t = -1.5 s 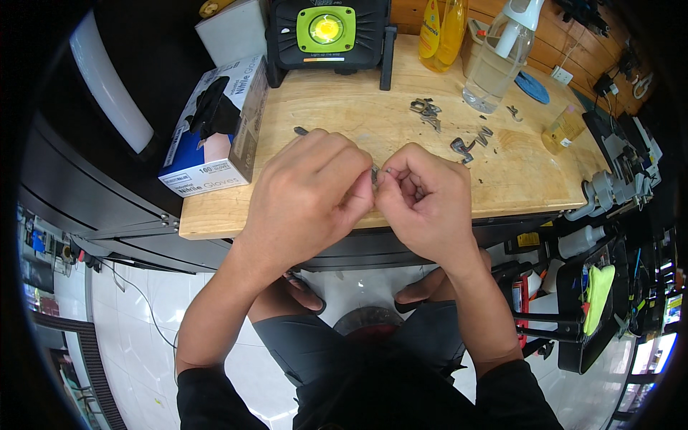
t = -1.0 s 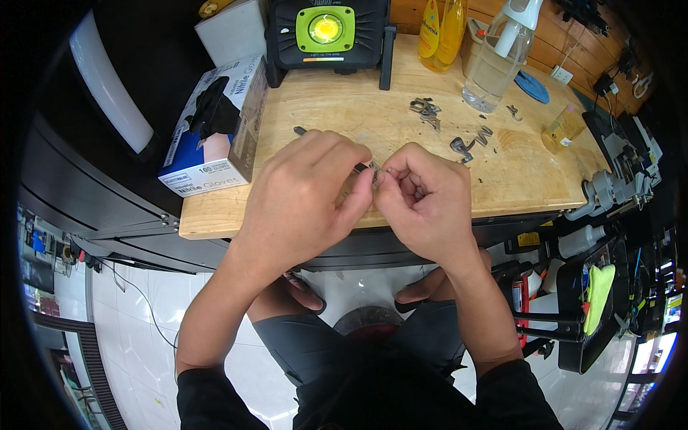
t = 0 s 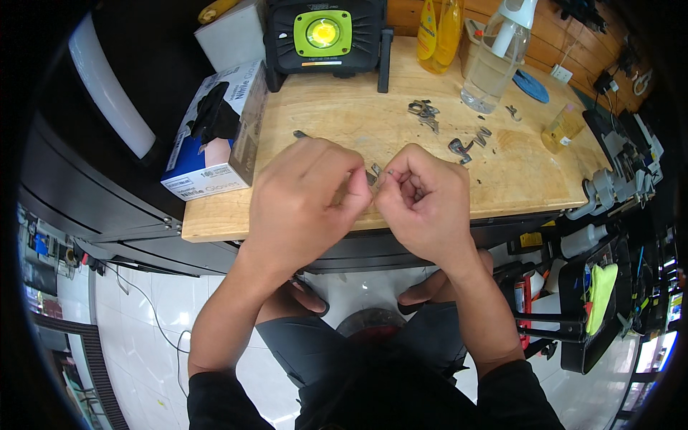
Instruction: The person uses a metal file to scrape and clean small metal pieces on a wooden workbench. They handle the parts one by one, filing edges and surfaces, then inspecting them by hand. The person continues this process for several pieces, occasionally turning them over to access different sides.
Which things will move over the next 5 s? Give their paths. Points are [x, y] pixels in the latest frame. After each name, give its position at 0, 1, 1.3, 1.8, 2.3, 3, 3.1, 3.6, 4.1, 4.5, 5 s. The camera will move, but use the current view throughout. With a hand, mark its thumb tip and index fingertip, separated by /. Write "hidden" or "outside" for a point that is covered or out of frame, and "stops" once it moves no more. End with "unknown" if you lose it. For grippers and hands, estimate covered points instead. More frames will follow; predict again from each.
small gray metal piece: [376, 171] [378, 174] [375, 171] [376, 171] [383, 167] [381, 164] [382, 167] [381, 159] [377, 160] [375, 158] [382, 157]
left hand: [351, 171]/[352, 167] [359, 181]/[363, 171] [348, 170]/[346, 164] [348, 161]/[332, 170] [320, 147]/[322, 173] [363, 167]/[364, 157] [369, 167]/[366, 162] [377, 161]/[371, 162] [369, 162]/[364, 153] [365, 155]/[360, 147] [352, 134]/[349, 136]
right hand: [379, 183]/[393, 185] [378, 184]/[394, 187] [378, 183]/[390, 184] [381, 174]/[372, 167] [388, 174]/[386, 176] [397, 160]/[384, 170] [395, 161]/[384, 172] [387, 165]/[389, 175] [386, 170]/[391, 174] [385, 170]/[391, 173] [391, 166]/[392, 175]

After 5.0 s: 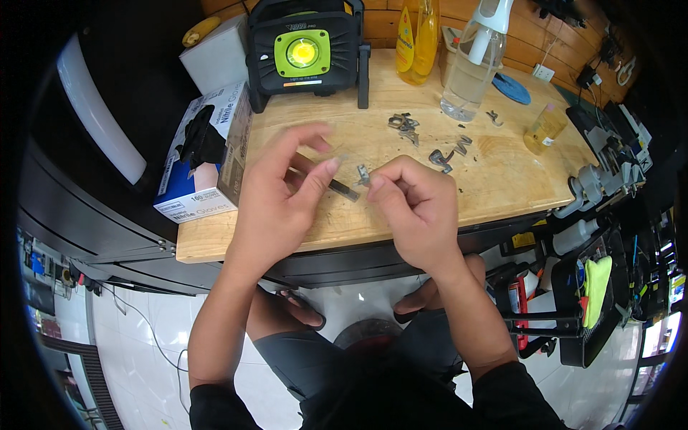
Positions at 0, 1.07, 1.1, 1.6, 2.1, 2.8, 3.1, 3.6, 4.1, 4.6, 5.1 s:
small gray metal piece: [363, 174] [364, 175] [364, 175] [363, 178] [359, 167] [496, 120] stops
S-shaped gray metal piece: [462, 145] [462, 145] [462, 145] [462, 145] [462, 145] [462, 145] [462, 145] [462, 129] [370, 93] [345, 100] [352, 114]
left hand: [333, 154]/[331, 155] [352, 194]/[355, 175] [355, 196]/[356, 177] [353, 195]/[356, 181] [312, 152]/[310, 159] [328, 173]/[327, 161] [322, 170]/[322, 149] [321, 171]/[321, 137] [354, 131]/[354, 97] [331, 102]/[333, 112] [341, 112]/[339, 127]
right hand: [373, 182]/[375, 191] [377, 178]/[370, 190] [376, 178]/[370, 190] [374, 180]/[369, 193] [375, 171]/[364, 176] [505, 118]/[508, 122] [488, 136]/[482, 130] [472, 138]/[469, 131] [389, 101]/[380, 100] [358, 107]/[356, 106] [367, 113]/[362, 134]

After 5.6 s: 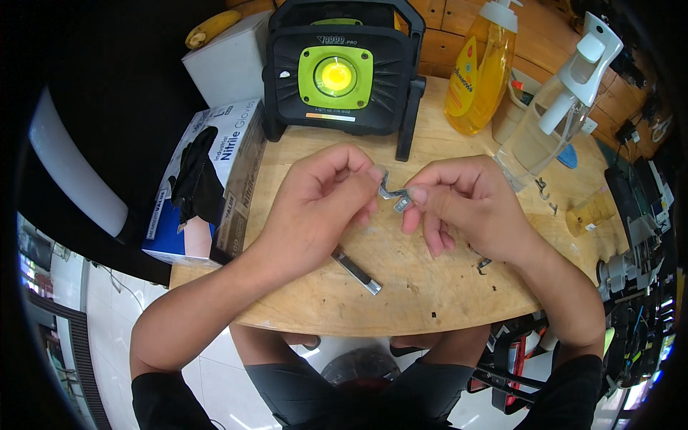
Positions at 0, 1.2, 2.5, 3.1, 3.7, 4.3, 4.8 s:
S-shaped gray metal piece: [392, 192] [403, 187] [406, 205] [408, 212] [401, 193] [411, 200] [401, 198]
left hand: [377, 172]/[376, 187] [383, 180]/[394, 190] [386, 202]/[420, 182] [390, 209]/[420, 194] [380, 187]/[408, 174] [398, 201]/[412, 186] [389, 200]/[406, 189]
right hand: [412, 192]/[400, 208] [407, 210]/[407, 199] [412, 217]/[407, 209] [409, 227]/[418, 225] [411, 211]/[407, 197] [416, 213]/[428, 214] [415, 210]/[427, 214]

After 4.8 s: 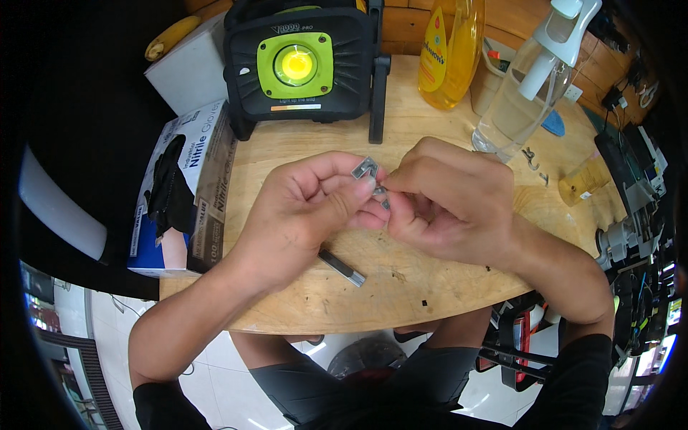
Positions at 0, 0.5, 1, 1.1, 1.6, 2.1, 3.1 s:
left hand: [363, 185]/[382, 171] [355, 167]/[380, 147] [362, 169]/[371, 145] [361, 172]/[370, 147] [358, 170]/[377, 141] [355, 177]/[377, 149] [382, 209]/[387, 150]
right hand: [392, 193]/[405, 196] [390, 184]/[387, 173] [391, 191]/[384, 176] [392, 193]/[385, 178] [387, 184]/[382, 174] [382, 195]/[386, 190] [399, 195]/[405, 186]

